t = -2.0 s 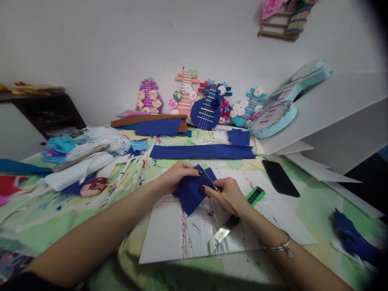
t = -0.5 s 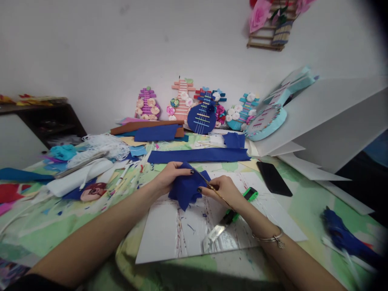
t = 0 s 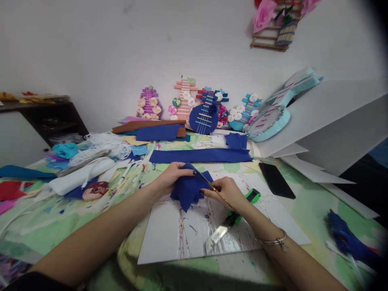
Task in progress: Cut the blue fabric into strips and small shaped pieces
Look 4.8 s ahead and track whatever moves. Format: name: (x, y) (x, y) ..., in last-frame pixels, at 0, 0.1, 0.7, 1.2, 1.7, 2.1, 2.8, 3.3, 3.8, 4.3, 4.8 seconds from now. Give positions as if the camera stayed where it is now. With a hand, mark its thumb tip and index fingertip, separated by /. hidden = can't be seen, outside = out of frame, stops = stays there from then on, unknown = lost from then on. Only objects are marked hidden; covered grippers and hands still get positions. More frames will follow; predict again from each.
gold-handled scissors: (214, 188) (214, 189) (215, 188) (218, 181) (232, 170) (223, 176) (209, 191) (218, 181) (216, 182) (213, 188) (213, 190)
blue fabric square: (190, 187) (190, 188) (190, 187) (180, 181) (184, 182) hidden hidden hidden hidden hidden hidden
blue fabric square: hidden hidden hidden (201, 182) (211, 166) (199, 177) (192, 186) (194, 195) (191, 189) (183, 192) (185, 193)
left hand: (197, 173)/(197, 172) (197, 173)/(197, 172) (197, 173)/(196, 172) (188, 167)/(187, 169) (187, 170)/(185, 167) (192, 159)/(195, 182) (195, 179)/(199, 164) (203, 186)/(204, 174) (201, 180)/(200, 176) (196, 177)/(196, 173) (195, 178)/(196, 175)
right hand: (202, 191)/(219, 197) (202, 191)/(218, 198) (202, 190)/(219, 197) (211, 184)/(216, 182) (221, 169)/(221, 171) (216, 176)/(217, 177) (204, 193)/(204, 190) (205, 186)/(209, 186) (206, 186)/(208, 188) (205, 196)/(208, 200) (205, 197)/(209, 201)

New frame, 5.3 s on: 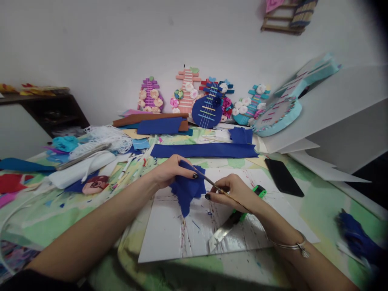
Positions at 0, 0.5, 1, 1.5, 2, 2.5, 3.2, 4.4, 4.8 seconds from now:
left hand: (197, 177)/(199, 173) (197, 177)/(198, 172) (198, 176)/(198, 172) (198, 175)/(198, 172) (201, 183)/(202, 180) (202, 184)/(202, 181) (203, 184)/(202, 181) (201, 175)/(202, 177) (201, 178)/(203, 180)
right hand: (210, 195)/(215, 202) (209, 195)/(217, 201) (208, 194)/(222, 200) (207, 194)/(225, 198) (205, 195)/(220, 201) (206, 196)/(221, 201) (207, 189)/(210, 191) (206, 192)/(220, 196) (205, 193)/(220, 199)

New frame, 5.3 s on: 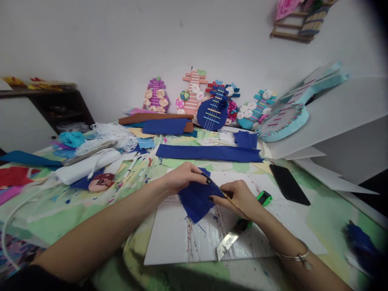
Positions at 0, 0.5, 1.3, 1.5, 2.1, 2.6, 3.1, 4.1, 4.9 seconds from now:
gold-handled scissors: (224, 193) (226, 189) (235, 181) (227, 186) (230, 181) (224, 189) (229, 180) (231, 179) (227, 181)
blue fabric square: (199, 199) (200, 198) (211, 189) (212, 212) (203, 181) (201, 202) (200, 187) (196, 190) (200, 189)
left hand: (209, 183)/(210, 183) (210, 179)/(210, 180) (199, 158)/(205, 161) (216, 187)/(222, 178) (214, 177)/(211, 172) (213, 197)/(212, 194) (211, 178)/(209, 177) (204, 179)/(203, 176) (208, 178)/(207, 177)
right hand: (212, 198)/(231, 203) (213, 193)/(230, 199) (224, 182)/(227, 185) (218, 191)/(220, 194) (218, 186)/(219, 185) (216, 196)/(217, 198) (219, 182)/(222, 188) (222, 178)/(222, 184) (219, 182)/(223, 189)

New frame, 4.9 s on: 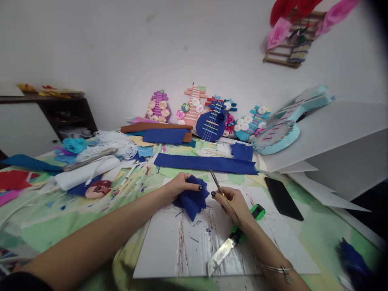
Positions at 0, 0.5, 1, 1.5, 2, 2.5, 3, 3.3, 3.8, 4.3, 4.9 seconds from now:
gold-handled scissors: (221, 192) (218, 201) (216, 202) (216, 202) (216, 203) (217, 203) (219, 204) (220, 204) (220, 202) (217, 204) (216, 203)
blue fabric square: (195, 200) (192, 199) (193, 201) (194, 203) (194, 203) (194, 205) (194, 205) (193, 205) (189, 216) (190, 213) (192, 210)
left hand: (203, 189)/(202, 188) (201, 188)/(203, 184) (201, 189)/(198, 186) (201, 192)/(196, 187) (201, 192)/(197, 187) (201, 193)/(197, 188) (202, 192)/(197, 188) (201, 189)/(199, 187) (206, 200)/(204, 199) (203, 194)/(203, 194) (203, 197)/(204, 195)
right hand: (213, 193)/(217, 201) (211, 209)/(211, 205) (210, 212)/(212, 208) (210, 211)/(217, 212) (210, 211)/(217, 213) (210, 211)/(222, 217) (210, 212)/(223, 218) (210, 210)/(222, 216) (210, 208)/(210, 206) (211, 210)/(217, 212) (209, 212)/(219, 212)

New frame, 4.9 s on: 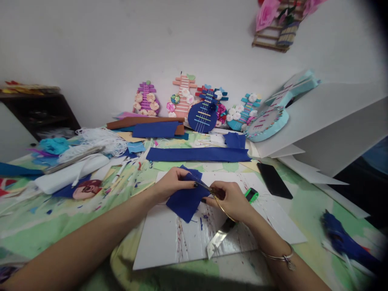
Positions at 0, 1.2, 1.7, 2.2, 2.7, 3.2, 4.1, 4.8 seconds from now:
gold-handled scissors: (212, 191) (212, 192) (213, 191) (211, 192) (211, 192) (211, 191) (212, 192) (224, 181)
right hand: (205, 200)/(215, 199) (203, 202)/(219, 204) (205, 199)/(214, 200) (201, 201)/(211, 201) (201, 200)/(212, 202) (201, 199)/(212, 201) (202, 200)/(219, 203) (215, 182)/(218, 182)

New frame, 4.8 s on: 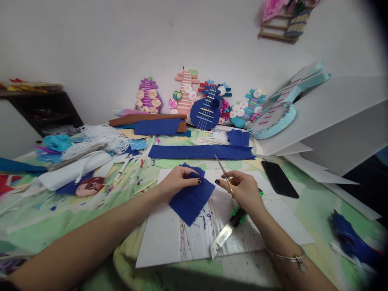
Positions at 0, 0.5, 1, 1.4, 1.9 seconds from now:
blue fabric square: (192, 200) (184, 180) (187, 182) (187, 182) hidden
left hand: (202, 181)/(202, 181) (188, 163)/(188, 164) (190, 176)/(182, 161) (193, 177)/(186, 160) (190, 176)/(188, 160)
right hand: (218, 181)/(222, 180) (233, 184)/(229, 180) (232, 180)/(226, 175) (239, 176)/(235, 173) (243, 178)/(239, 177)

